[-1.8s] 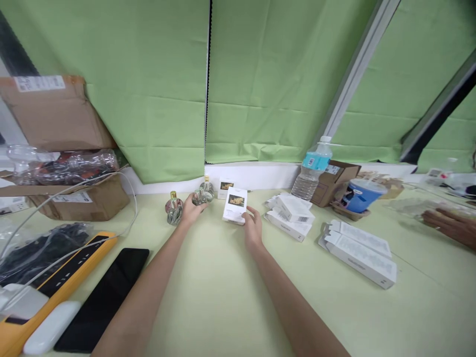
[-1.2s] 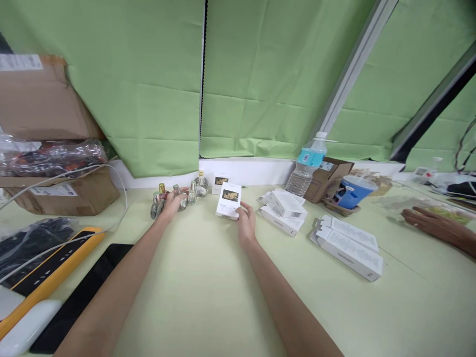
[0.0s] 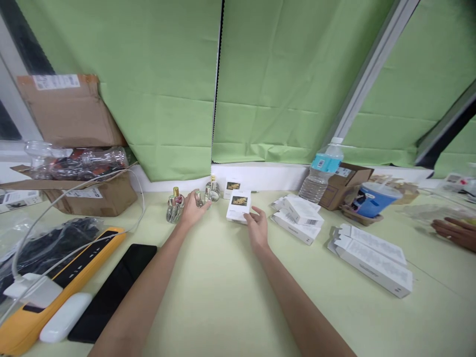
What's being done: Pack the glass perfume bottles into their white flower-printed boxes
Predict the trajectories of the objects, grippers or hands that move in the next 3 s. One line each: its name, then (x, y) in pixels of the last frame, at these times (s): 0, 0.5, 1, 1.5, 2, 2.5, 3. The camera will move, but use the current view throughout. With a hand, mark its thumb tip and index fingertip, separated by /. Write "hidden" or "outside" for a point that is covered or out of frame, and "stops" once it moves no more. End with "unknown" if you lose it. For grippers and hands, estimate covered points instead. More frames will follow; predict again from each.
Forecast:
left hand: (208, 202)/(199, 192) (210, 203)/(198, 195) (203, 199)/(193, 196) (209, 206)/(193, 193) (220, 211)/(226, 196) (226, 214)/(230, 200) (224, 210)/(225, 198)

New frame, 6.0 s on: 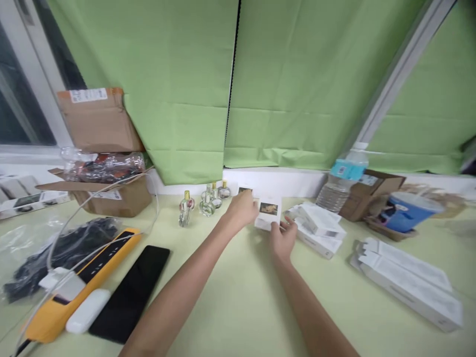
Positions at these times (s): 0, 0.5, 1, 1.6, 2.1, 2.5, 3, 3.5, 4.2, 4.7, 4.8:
white box with yellow flower print: (268, 213) (270, 214) (266, 213) (268, 216) (266, 224) (253, 228) (228, 238) (238, 236) (237, 237) (235, 238) (233, 239)
yellow-flower perfume bottle with gold cap: (224, 190) (228, 190) (227, 190) (230, 194) (238, 214) (225, 241) (208, 265) (195, 255) (199, 253) stops
left hand: (259, 209)/(256, 204) (232, 201)/(225, 187) (233, 193)/(224, 187) (234, 198)/(227, 191) (241, 220)/(238, 210) (227, 253)/(227, 233) (208, 280)/(217, 252) (209, 259)/(202, 247) (203, 243)/(189, 243) (200, 240)/(187, 246) (199, 240)/(187, 247)
right hand: (275, 223)/(286, 218) (278, 223)/(285, 219) (276, 222)/(283, 217) (280, 223)/(283, 217) (279, 232)/(271, 225) (267, 236)/(261, 231) (228, 245)/(229, 232) (225, 243)/(228, 234) (226, 249)/(222, 235) (221, 243)/(215, 240) (217, 243)/(212, 238)

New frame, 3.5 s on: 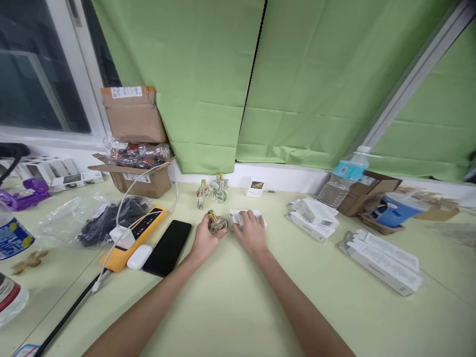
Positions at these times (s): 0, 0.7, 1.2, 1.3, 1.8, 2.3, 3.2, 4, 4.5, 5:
white box with yellow flower print: (248, 218) (247, 219) (245, 219) (244, 219) (239, 218) (238, 218) (228, 225) (241, 220) (236, 222) (238, 223)
left hand: (226, 231)/(220, 223) (221, 220)/(209, 220) (220, 217)/(207, 222) (218, 217)/(207, 223) (225, 221)/(217, 217) (225, 228)/(223, 223) (220, 231)/(219, 226) (238, 214)/(240, 210) (227, 227)/(225, 208) (229, 223)/(233, 218)
right hand: (237, 223)/(239, 216) (237, 227)/(234, 217) (234, 221)/(229, 220) (232, 221)/(227, 218) (227, 222)/(220, 218) (226, 227)/(219, 221) (235, 224)/(233, 217) (237, 229)/(235, 219) (233, 229)/(231, 217) (243, 217)/(244, 217)

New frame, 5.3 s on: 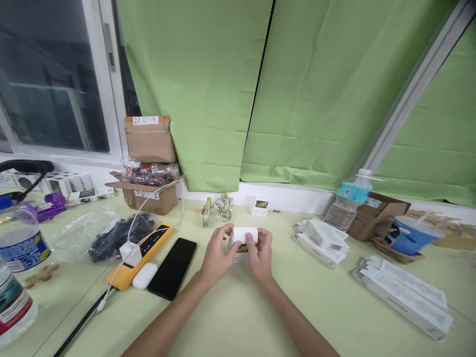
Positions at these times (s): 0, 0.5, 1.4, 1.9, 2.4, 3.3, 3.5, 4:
white box with yellow flower print: (243, 244) (239, 245) (237, 246) (238, 243) (240, 246) (240, 254) (241, 255) (239, 249)
left hand: (237, 243)/(233, 227) (238, 243)/(235, 239) (238, 245)/(235, 233) (238, 245)/(234, 233) (237, 252)/(235, 246) (246, 265)/(245, 244) (245, 264)/(245, 246) (238, 262)/(240, 240)
right hand: (251, 236)/(254, 233) (249, 238)/(245, 234) (245, 241)/(241, 230) (242, 241)/(237, 232) (235, 245)/(235, 233) (240, 247)/(234, 243) (242, 248)/(237, 245) (243, 247)/(242, 242)

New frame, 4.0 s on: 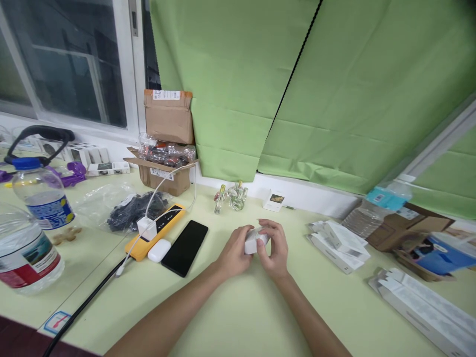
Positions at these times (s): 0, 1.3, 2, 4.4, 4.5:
white box with yellow flower print: (255, 241) (253, 232) (280, 201) (274, 200) (274, 200)
right hand: (261, 240)/(261, 234) (247, 238)/(257, 218) (266, 203)/(292, 196) unknown

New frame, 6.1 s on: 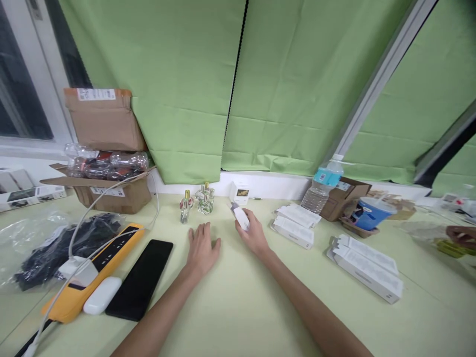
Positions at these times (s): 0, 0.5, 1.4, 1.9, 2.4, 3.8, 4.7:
white box with red flower print: (241, 217) (225, 222) (226, 219) (226, 219) (227, 220) (226, 231) (229, 231)
clear perfume bottle with silver cap: (184, 213) (184, 213) (205, 213) (206, 213) (206, 213) hidden hidden
pink-flower perfume bottle with gold cap: (189, 202) (189, 202) (189, 202) (187, 204) (184, 205) (224, 215) (231, 215)
left hand: (218, 239)/(212, 225) (216, 236)/(214, 222) (204, 219)/(203, 210) (193, 204)/(180, 199) (188, 206)/(183, 205) (229, 220)/(229, 213) (228, 219)/(229, 214)
right hand: (239, 224)/(240, 212) (222, 238)/(223, 222) (223, 236)/(224, 220) (223, 237)/(225, 219) (227, 230)/(235, 208) (221, 237)/(226, 220) (225, 236)/(236, 222)

